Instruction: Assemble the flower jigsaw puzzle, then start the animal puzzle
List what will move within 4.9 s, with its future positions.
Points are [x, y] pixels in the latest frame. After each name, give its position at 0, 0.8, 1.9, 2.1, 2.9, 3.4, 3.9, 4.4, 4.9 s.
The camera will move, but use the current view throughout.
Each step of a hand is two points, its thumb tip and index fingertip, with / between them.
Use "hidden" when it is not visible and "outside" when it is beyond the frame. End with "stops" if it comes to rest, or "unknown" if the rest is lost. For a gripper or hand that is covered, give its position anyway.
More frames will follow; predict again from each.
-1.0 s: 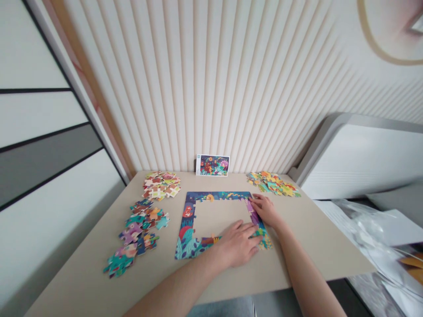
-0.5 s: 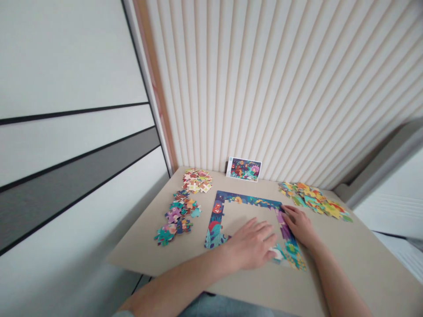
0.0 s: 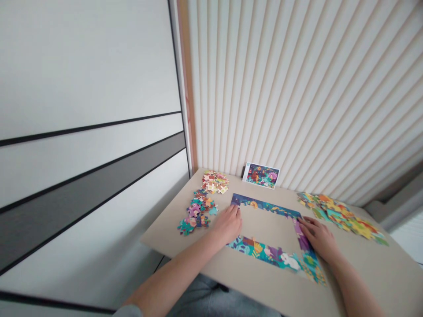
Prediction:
purple flower puzzle piece: [194, 210] [193, 211] [257, 216] [259, 220] [290, 223] stops
left hand: [242, 220]/[241, 212] [196, 212]/[194, 202] [256, 212]/[258, 209] [255, 216]/[260, 215] [260, 233]/[266, 235] [260, 234]/[265, 238] [260, 235]/[264, 239] [260, 239]/[264, 241] [225, 238]/[232, 231]
right hand: [302, 226]/[298, 220] [302, 225]/[297, 219] [302, 223]/[297, 218] [295, 223]/[287, 218] [293, 222]/[293, 219] [288, 224]/[286, 220] [292, 224]/[287, 219] [300, 228]/[293, 224] [305, 227]/[300, 223]

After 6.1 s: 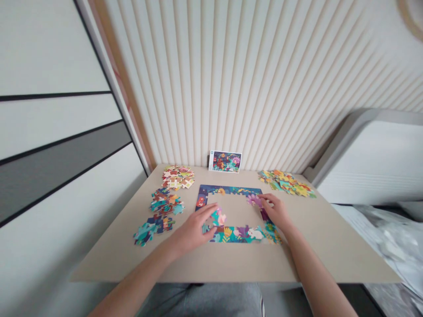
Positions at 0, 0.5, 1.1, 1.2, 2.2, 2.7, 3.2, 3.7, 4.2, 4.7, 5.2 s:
pink and teal puzzle piece: [217, 217] [251, 214] [254, 208] [253, 208] [250, 211] [252, 212] [252, 210] [252, 210] [251, 210] [251, 210] [254, 209]
left hand: [213, 226]/[220, 206] [246, 222]/[253, 203] [248, 226]/[253, 218] [249, 226]/[254, 218] [251, 225]/[254, 215] [251, 224]/[253, 219] [252, 227]/[254, 218] [250, 226]/[252, 221] [249, 226]/[252, 222] [248, 226]/[252, 223] [250, 226]/[255, 220]
right hand: [262, 200]/[257, 198] [252, 209]/[248, 203] [259, 202]/[257, 201] [265, 199]/[262, 199] [265, 200]/[262, 202] [260, 203]/[259, 205] [256, 214]/[255, 208] [255, 218]/[253, 205] [255, 217]/[255, 209] [256, 217]/[260, 213] [259, 214]/[258, 207]

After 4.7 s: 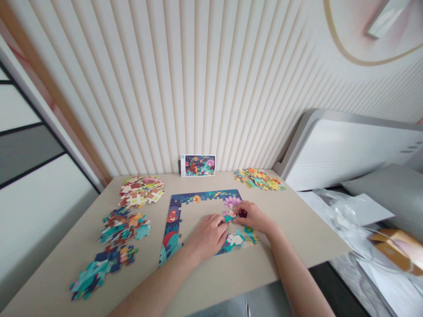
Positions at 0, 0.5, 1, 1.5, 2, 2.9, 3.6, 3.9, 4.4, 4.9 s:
left hand: [227, 233]/[230, 229] [228, 233]/[233, 225] [229, 233]/[235, 224] [228, 233]/[234, 222] [228, 233]/[233, 220] [228, 233]/[233, 219] [227, 233]/[232, 217] [230, 237]/[240, 228] [200, 250]/[206, 241] [100, 283]/[88, 265]
right hand: [234, 221]/[237, 216] [237, 216]/[235, 209] [237, 214]/[234, 213] [237, 213]/[232, 212] [235, 211]/[231, 209] [236, 216]/[231, 207] [246, 199]/[242, 198] [244, 202]/[241, 202] stops

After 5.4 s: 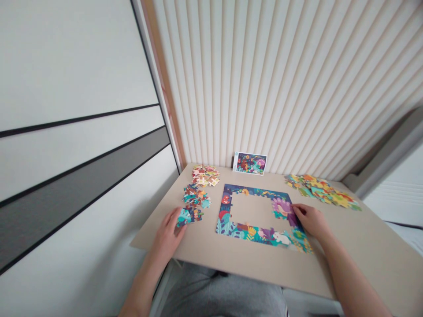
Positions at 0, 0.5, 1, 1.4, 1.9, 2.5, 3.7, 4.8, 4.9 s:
turquoise and white puzzle piece: [184, 217] [186, 205] [262, 210] [278, 216] [285, 221] [281, 220] [286, 226] [285, 229] [285, 229]
left hand: [184, 223]/[182, 208] [187, 215]/[181, 199] [260, 217]/[265, 199] [276, 225]/[282, 206] [274, 223]/[286, 216] [273, 226]/[279, 225] [284, 230]/[283, 226] [283, 231]/[284, 231] [284, 231]/[285, 231]
right hand: [295, 209]/[292, 208] [295, 208]/[291, 208] [291, 205]/[285, 204] [284, 213]/[277, 208] [284, 211]/[279, 210] [293, 205]/[284, 201] [294, 208]/[285, 204] stops

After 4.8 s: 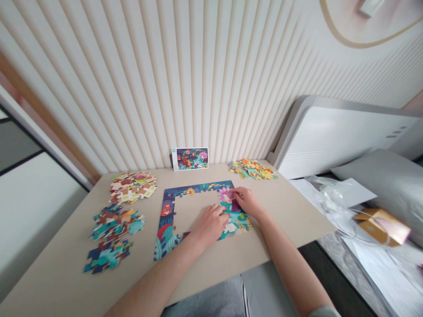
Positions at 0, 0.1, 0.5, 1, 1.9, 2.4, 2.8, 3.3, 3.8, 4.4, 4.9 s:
teal patterned puzzle piece: [105, 258] [105, 258] [105, 258] [105, 258] [105, 258] [109, 258] [168, 232] [197, 218] [200, 220] hidden hidden
left hand: [229, 221]/[230, 219] [229, 221]/[231, 219] [230, 223]/[234, 215] [230, 226]/[235, 218] [106, 262]/[115, 242] [107, 263]/[113, 244] [167, 225]/[171, 219] [195, 211]/[201, 207] [197, 215]/[204, 212] [152, 220]/[158, 223] [134, 219]/[135, 208]
right hand: [236, 194]/[229, 193] [237, 194]/[230, 192] [242, 188]/[237, 186] [239, 192]/[235, 189] [236, 194]/[234, 191] stops

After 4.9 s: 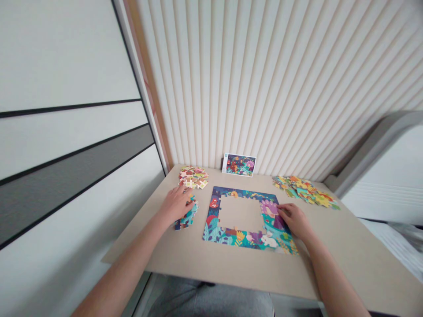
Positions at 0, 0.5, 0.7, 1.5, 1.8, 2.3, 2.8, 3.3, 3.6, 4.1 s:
orange and brown puzzle piece: [189, 202] [202, 205] [228, 215] [225, 218] [225, 221] [230, 221] [236, 222] stops
left hand: [193, 202]/[194, 194] [208, 212]/[207, 193] [231, 231]/[234, 204] [229, 229]/[231, 210] [231, 236]/[232, 211] [226, 228]/[231, 214] [236, 225]/[237, 218] [236, 234]/[242, 232] [235, 236]/[243, 234] [225, 262]/[234, 258]

